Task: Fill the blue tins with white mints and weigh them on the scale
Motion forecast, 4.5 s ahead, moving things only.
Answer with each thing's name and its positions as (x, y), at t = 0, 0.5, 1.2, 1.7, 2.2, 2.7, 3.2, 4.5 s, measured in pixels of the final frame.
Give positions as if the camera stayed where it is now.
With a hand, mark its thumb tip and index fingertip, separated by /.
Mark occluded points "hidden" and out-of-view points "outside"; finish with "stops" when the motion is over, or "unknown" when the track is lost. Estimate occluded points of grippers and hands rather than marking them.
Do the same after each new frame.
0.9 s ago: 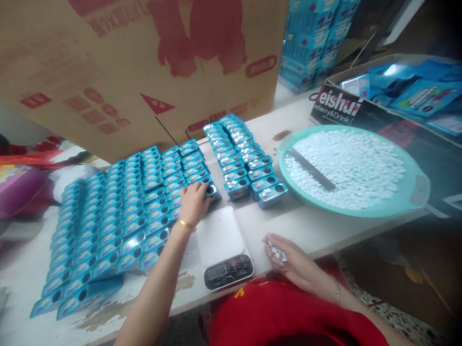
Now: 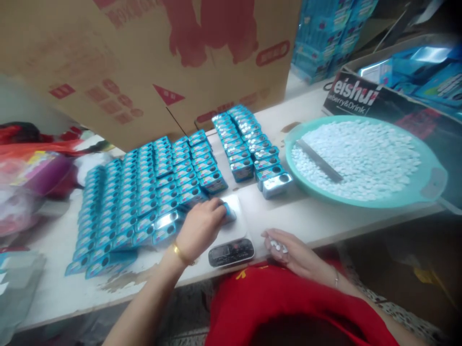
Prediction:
blue mint tin: (224, 212) (237, 202) stops
handful of white mints: (278, 247) (269, 240) (286, 236) (277, 233) (266, 234) (279, 231) (285, 232) (283, 240)
left hand: (227, 215)/(224, 217) (200, 244)/(205, 234) (219, 228)/(223, 219) (224, 215)/(224, 203) (228, 206)/(228, 207) (208, 206)/(210, 202) (215, 208)/(217, 204) (209, 209)/(210, 202)
right hand: (268, 231)/(264, 237) (260, 228)/(255, 230) (278, 226)/(273, 225) (269, 221)/(262, 220) (259, 222)/(252, 223) (271, 222)/(265, 219) (279, 223)/(272, 218) (274, 230)/(267, 226)

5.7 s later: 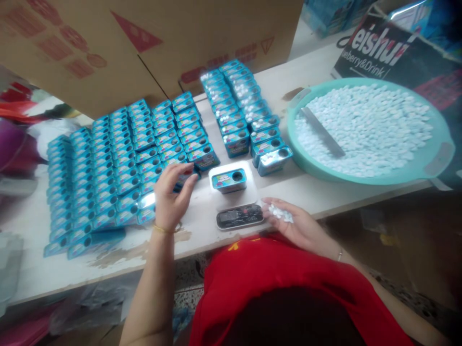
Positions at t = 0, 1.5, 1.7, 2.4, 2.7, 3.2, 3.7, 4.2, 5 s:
blue mint tin: (237, 141) (229, 146) (233, 167) (229, 183) (229, 183) (229, 182) (232, 181) (234, 177) (179, 197)
handful of white mints: (280, 213) (271, 215) (273, 212) (274, 216) (274, 215) (273, 215) (269, 215) (264, 214) (270, 215)
left hand: (195, 177)/(195, 167) (221, 150)/(227, 154) (228, 171)/(233, 171) (195, 192)/(195, 184) (199, 193)/(201, 185) (218, 187)/(220, 184) (230, 183)/(232, 184) (249, 201)/(253, 190) (184, 201)/(181, 188)
right hand: (272, 204)/(265, 199) (265, 200)/(258, 202) (264, 203)/(258, 201) (268, 206)/(259, 204) (268, 206)/(260, 204) (266, 205)/(258, 202) (262, 205)/(253, 203) (256, 202)/(247, 201) (261, 204)/(256, 203)

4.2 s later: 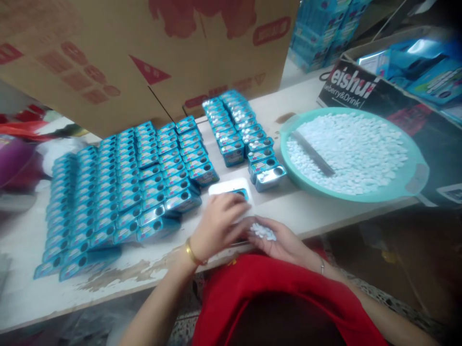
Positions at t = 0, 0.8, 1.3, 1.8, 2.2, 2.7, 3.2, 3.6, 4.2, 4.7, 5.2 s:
blue mint tin: (235, 197) (180, 214) stops
blue mint tin: (232, 152) (232, 152) (232, 151) (234, 197) (227, 197) (227, 197) (227, 197) (227, 197) (227, 197) (234, 207) (233, 210)
handful of white mints: (263, 232) (270, 233) (278, 228) (276, 232) (285, 241) (289, 250) (272, 237) (262, 234) (275, 230) (263, 221) (264, 223)
left hand: (248, 219)/(252, 209) (185, 219)/(183, 205) (237, 151)/(238, 149) (234, 199)/(232, 195) (273, 242)/(276, 232) (278, 247)/(279, 241) (247, 228)/(252, 218) (226, 208)/(226, 205) (231, 211)/(214, 181) (226, 215)/(236, 208) (227, 219)/(231, 208)
right hand: (255, 219)/(246, 218) (260, 222)/(255, 221) (271, 216)/(264, 215) (268, 221)/(261, 219) (273, 223)/(268, 222) (275, 233)/(272, 235) (265, 226)/(258, 222) (256, 222)/(247, 221) (270, 218)/(263, 215) (257, 207)/(251, 203) (258, 211)/(253, 205)

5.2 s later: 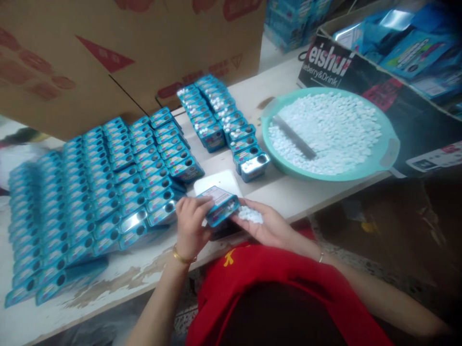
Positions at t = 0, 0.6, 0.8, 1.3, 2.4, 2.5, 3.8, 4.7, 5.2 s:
blue mint tin: (219, 206) (210, 193) (210, 193) (210, 193) (210, 193) (210, 193) (209, 192) (98, 267) hidden
handful of white mints: (250, 214) (265, 216) (269, 221) (278, 233) (269, 219) (268, 219) (251, 223) (252, 230) (256, 222)
left hand: (213, 216)/(216, 204) (216, 207)/(197, 189) (262, 234)/(265, 228) (274, 236)/(272, 236) (166, 203)/(168, 202) (169, 202)/(171, 201) (220, 201)/(220, 199) (103, 277)/(97, 266) (208, 143)/(209, 132)
right hand: (244, 203)/(238, 198) (259, 206)/(252, 201) (259, 210)/(250, 204) (261, 218)/(251, 214) (262, 211)/(255, 205) (262, 210)/(255, 206) (244, 211)/(234, 210) (242, 224)/(233, 217) (248, 208)/(239, 210)

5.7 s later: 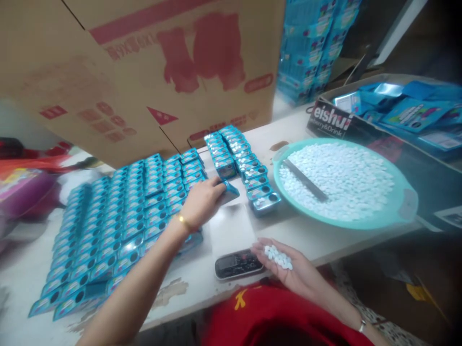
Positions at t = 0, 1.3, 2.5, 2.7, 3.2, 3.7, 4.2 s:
blue mint tin: (227, 191) (228, 223) (225, 224) (222, 227) (222, 227) (222, 227) (231, 227)
handful of white mints: (278, 257) (293, 280) (252, 258) (249, 257) (283, 256) (279, 257) (260, 250)
left hand: (229, 195)/(223, 197) (283, 276)/(285, 270) (214, 227)/(214, 227) (225, 238)/(226, 237) (193, 224)/(195, 224) (214, 227)/(213, 214) (229, 242)/(234, 231)
right hand: (271, 244)/(262, 241) (280, 259)/(274, 254) (245, 245)/(237, 246) (244, 243)/(235, 242) (278, 245)/(270, 237) (272, 246)/(265, 238) (254, 236)/(248, 231)

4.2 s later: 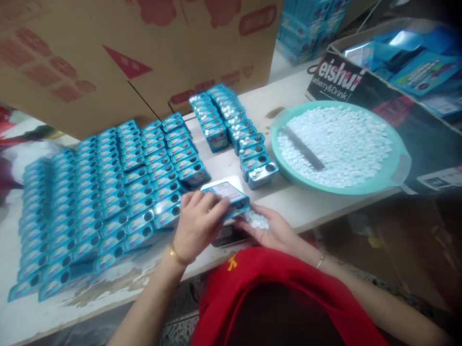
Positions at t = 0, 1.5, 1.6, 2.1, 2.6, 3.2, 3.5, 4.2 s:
blue mint tin: (227, 200) (215, 201) (205, 196) (145, 255) (169, 235) (177, 229) stops
blue mint tin: (217, 136) (217, 136) (217, 136) (217, 136) (217, 136) (214, 134) (221, 175) (220, 200)
left hand: (225, 215)/(230, 203) (213, 209)/(207, 195) (208, 202)/(202, 189) (142, 265)/(135, 243) (171, 233)/(159, 218) (220, 136)/(219, 137) (222, 174)/(216, 178) (203, 249)/(210, 243)

